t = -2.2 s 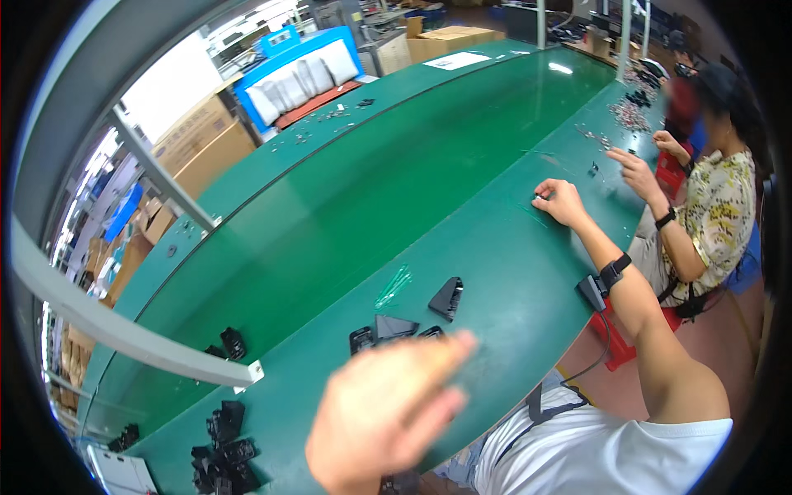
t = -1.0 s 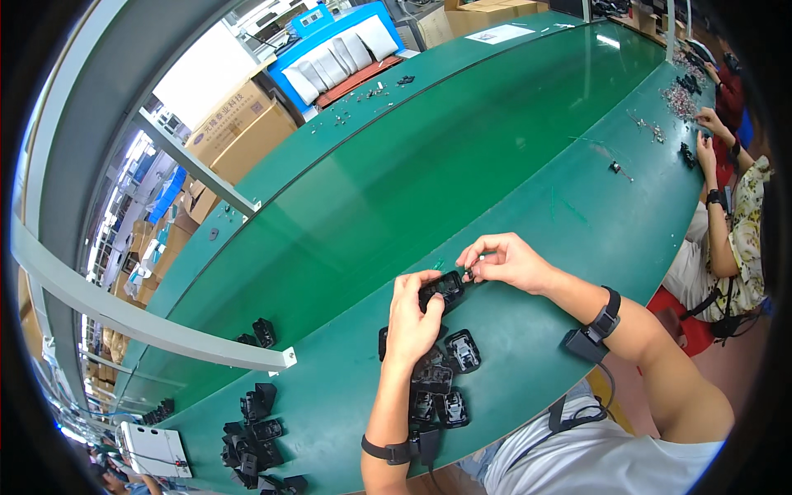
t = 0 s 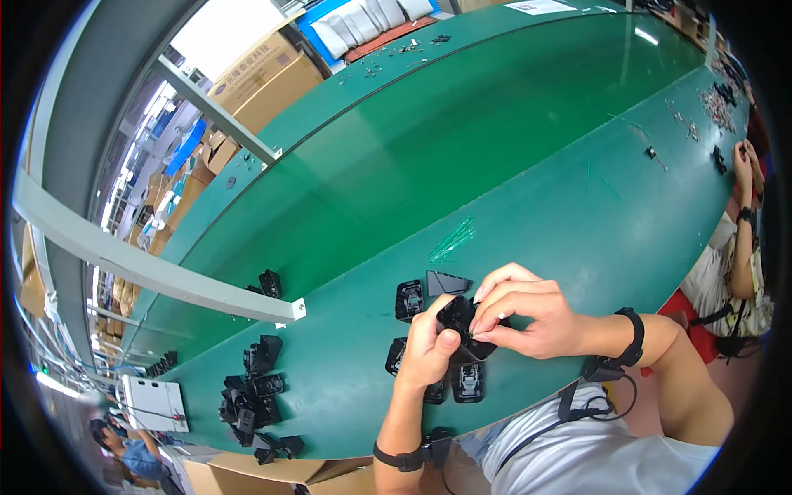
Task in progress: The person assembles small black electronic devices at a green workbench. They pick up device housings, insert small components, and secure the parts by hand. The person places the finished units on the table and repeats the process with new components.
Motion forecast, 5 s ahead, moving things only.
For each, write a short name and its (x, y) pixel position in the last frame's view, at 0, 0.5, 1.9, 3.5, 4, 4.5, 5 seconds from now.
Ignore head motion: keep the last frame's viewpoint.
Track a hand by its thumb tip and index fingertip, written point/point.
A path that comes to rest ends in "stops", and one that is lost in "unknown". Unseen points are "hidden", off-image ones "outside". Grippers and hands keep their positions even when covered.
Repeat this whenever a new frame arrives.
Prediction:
black plastic housing: (460, 322) (460, 326) (464, 331) (398, 204) stops
black plastic housing: (410, 299) (410, 299) (410, 299) (410, 299) (406, 320) (420, 319) (412, 328)
small wired component: (651, 153) (651, 153) (651, 153) (651, 153) (652, 150) (501, 239) (445, 317)
left hand: (455, 332)/(465, 309) (453, 332)/(470, 318) (460, 352)/(458, 307) (423, 321)/(407, 289) (417, 330)/(386, 290) (452, 330)/(421, 274) (460, 346)/(429, 273)
right hand: (479, 337)/(482, 328) (489, 349)/(488, 346) (487, 373)/(477, 355) (520, 182)/(514, 158) (647, 158)/(647, 147) (515, 239)/(506, 227) (476, 312)/(466, 300)

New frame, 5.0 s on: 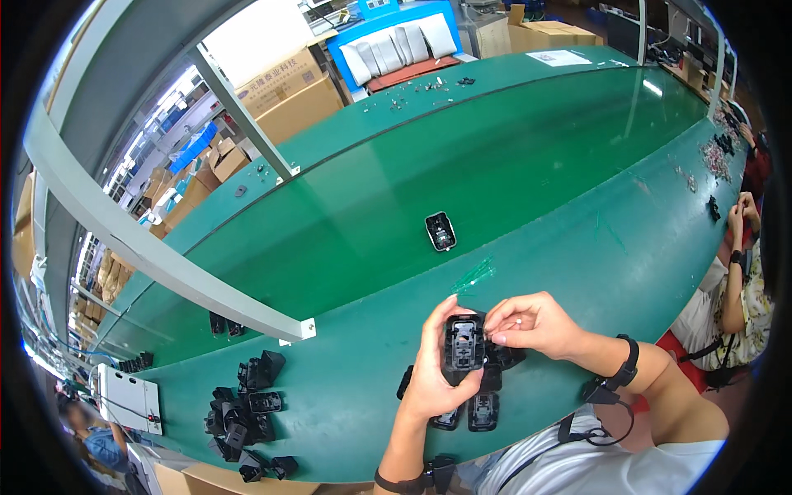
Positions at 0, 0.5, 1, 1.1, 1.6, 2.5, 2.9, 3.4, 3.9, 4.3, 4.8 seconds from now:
black plastic housing: (464, 343) (458, 333) (462, 334) (463, 335) (459, 345) (484, 351) (476, 340) (478, 346) (480, 349) (478, 346) (484, 351)
small wired component: (489, 335) (496, 323) (490, 343) (491, 344) (519, 331) (511, 347) hidden hidden hidden hidden hidden
left hand: (482, 369)/(458, 300) (479, 354)/(461, 311) (481, 353)/(464, 313) (481, 352)/(466, 312) (468, 368)/(463, 314) (469, 355)/(484, 325) (458, 341)/(465, 314) (471, 347)/(465, 341) (475, 339)/(452, 359) (466, 331)/(445, 360) (467, 333)/(461, 345)
right hand: (497, 338)/(488, 328) (509, 333)/(510, 329) (499, 355)/(494, 347) (499, 355)/(494, 347) (514, 341)/(520, 326) (506, 364)/(507, 355) (504, 369)/(496, 349) (503, 372)/(494, 355) (502, 353)/(503, 363) (496, 349)/(496, 363) (505, 350)/(492, 361)

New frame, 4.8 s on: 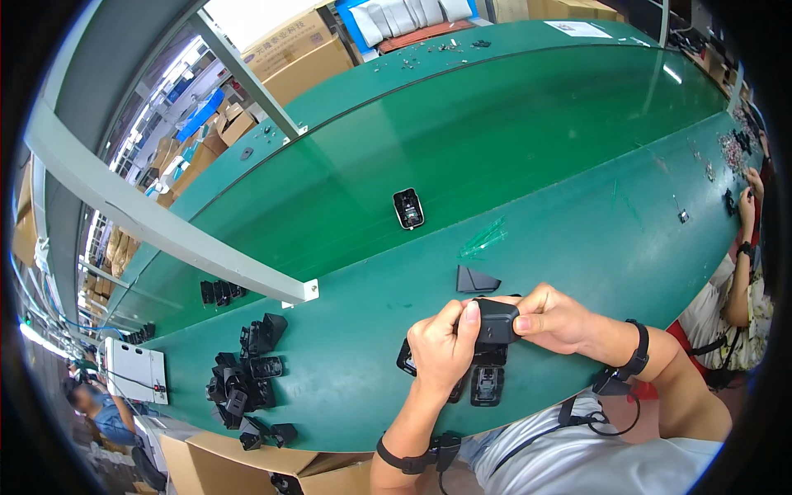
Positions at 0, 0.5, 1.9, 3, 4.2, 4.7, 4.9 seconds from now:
black plastic housing: (493, 322) (477, 233) (430, 201) stops
black plastic housing: (475, 281) (475, 281) (471, 304) (492, 296) (478, 311) (492, 315) (495, 313)
small wired component: (683, 217) (683, 217) (643, 219) (540, 276) (516, 314) hidden hidden
left hand: (476, 301)/(470, 314) (457, 296)/(442, 295) (487, 314)/(464, 294) (513, 327)/(470, 268) (511, 343)/(468, 284) (514, 335)/(499, 284) (519, 336)/(500, 284)
right hand: (515, 323)/(500, 334) (497, 275)/(494, 253) (629, 219)/(629, 215) (515, 299)/(513, 274) (499, 346)/(491, 319) (514, 327)/(502, 327) (514, 322)/(505, 326)

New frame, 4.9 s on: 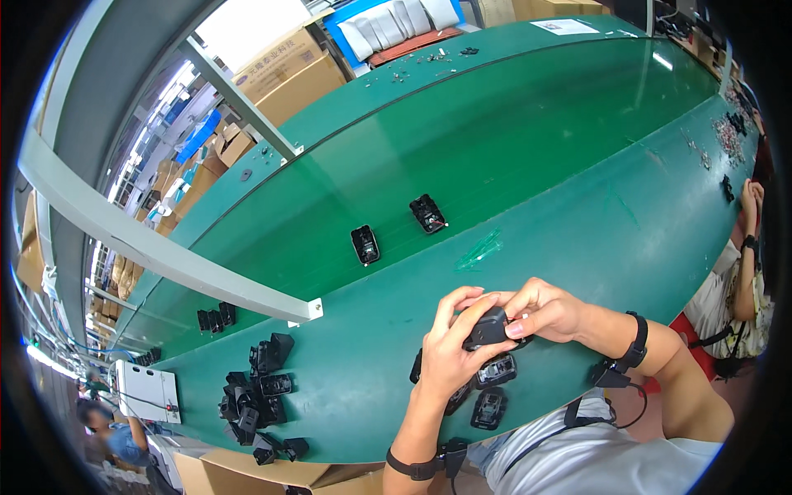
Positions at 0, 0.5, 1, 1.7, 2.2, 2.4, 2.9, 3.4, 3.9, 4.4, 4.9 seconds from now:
black plastic housing: (486, 327) (460, 281) (481, 191) (471, 198) stops
black plastic housing: hidden (469, 341) (469, 341) (469, 341) (465, 319) (463, 311) (455, 322) (458, 337) (460, 338) (456, 348) (453, 334)
small wired component: hidden hidden (663, 195) (597, 239) (512, 283) (501, 292) (507, 294) (520, 312) (524, 315) hidden hidden
left hand: (515, 345)/(493, 297) (496, 320)/(444, 269) (498, 345)/(455, 295) (493, 338)/(472, 299) (477, 324)/(457, 289) (481, 321)/(456, 285) (483, 336)/(441, 291) (469, 327)/(464, 312) (474, 326)/(470, 314) (470, 330)/(473, 329) (480, 349)/(452, 303)
right hand: (508, 332)/(500, 337) (500, 299)/(488, 286) (518, 203)/(497, 183) (661, 197)/(663, 195) (524, 286)/(510, 272) (503, 303)/(491, 282) (496, 297)/(478, 291) (488, 323)/(470, 309) (490, 329)/(480, 313) (493, 335)/(485, 328) (492, 338)/(487, 329)

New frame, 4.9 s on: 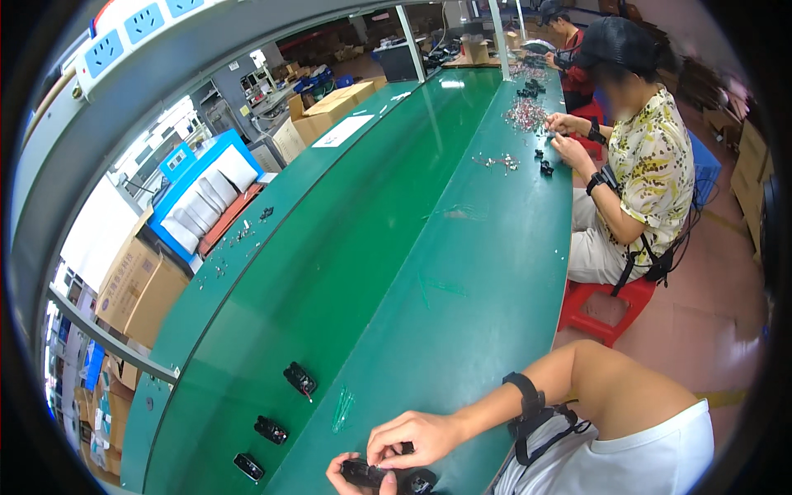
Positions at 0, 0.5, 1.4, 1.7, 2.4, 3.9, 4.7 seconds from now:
black plastic housing: (363, 473) (375, 472) hidden hidden (395, 460) (380, 452) (372, 458)
left hand: (391, 471)/(345, 453) (389, 463)/(365, 451) (367, 469)/(376, 458) (360, 467)/(373, 454) (370, 467)/(374, 456) (411, 456)/(356, 439) (404, 454)/(335, 443)
right hand: (386, 465)/(375, 462) (382, 458)/(375, 454) (388, 464)/(377, 467) (388, 473)/(386, 469) (386, 463)/(384, 458) (391, 457)/(386, 452) (392, 450)/(390, 445)

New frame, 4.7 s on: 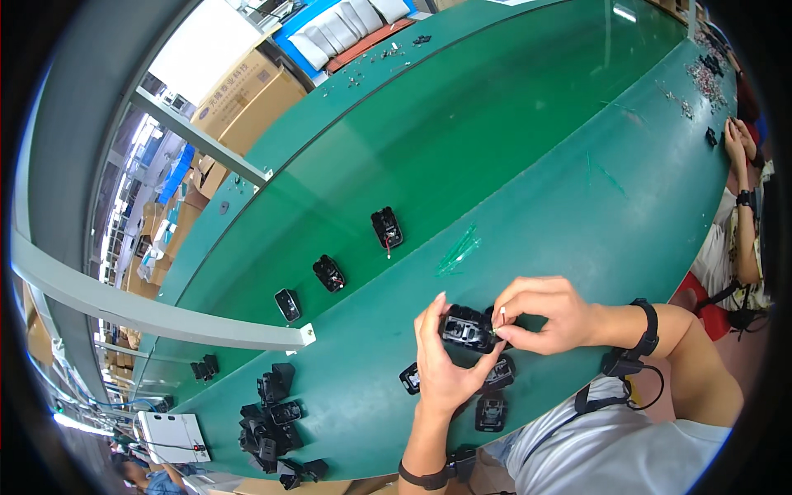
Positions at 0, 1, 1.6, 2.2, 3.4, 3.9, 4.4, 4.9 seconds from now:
black plastic housing: (468, 329) (477, 330) (471, 323) (473, 351) (491, 340) (492, 317) (452, 300) (431, 180)
left hand: (500, 340)/(441, 296) (504, 340)/(460, 293) (498, 341)/(454, 295) (525, 372)/(454, 303) (519, 348)/(479, 313) (515, 333)/(474, 290) (479, 301)/(411, 275) (439, 286)/(404, 270)
right hand: (501, 330)/(502, 323) (496, 341)/(496, 331) (502, 341)/(484, 331) (522, 392)/(497, 358) (517, 312)/(529, 344) (543, 282)/(522, 272) (492, 254)/(480, 249) (457, 190)/(449, 178)

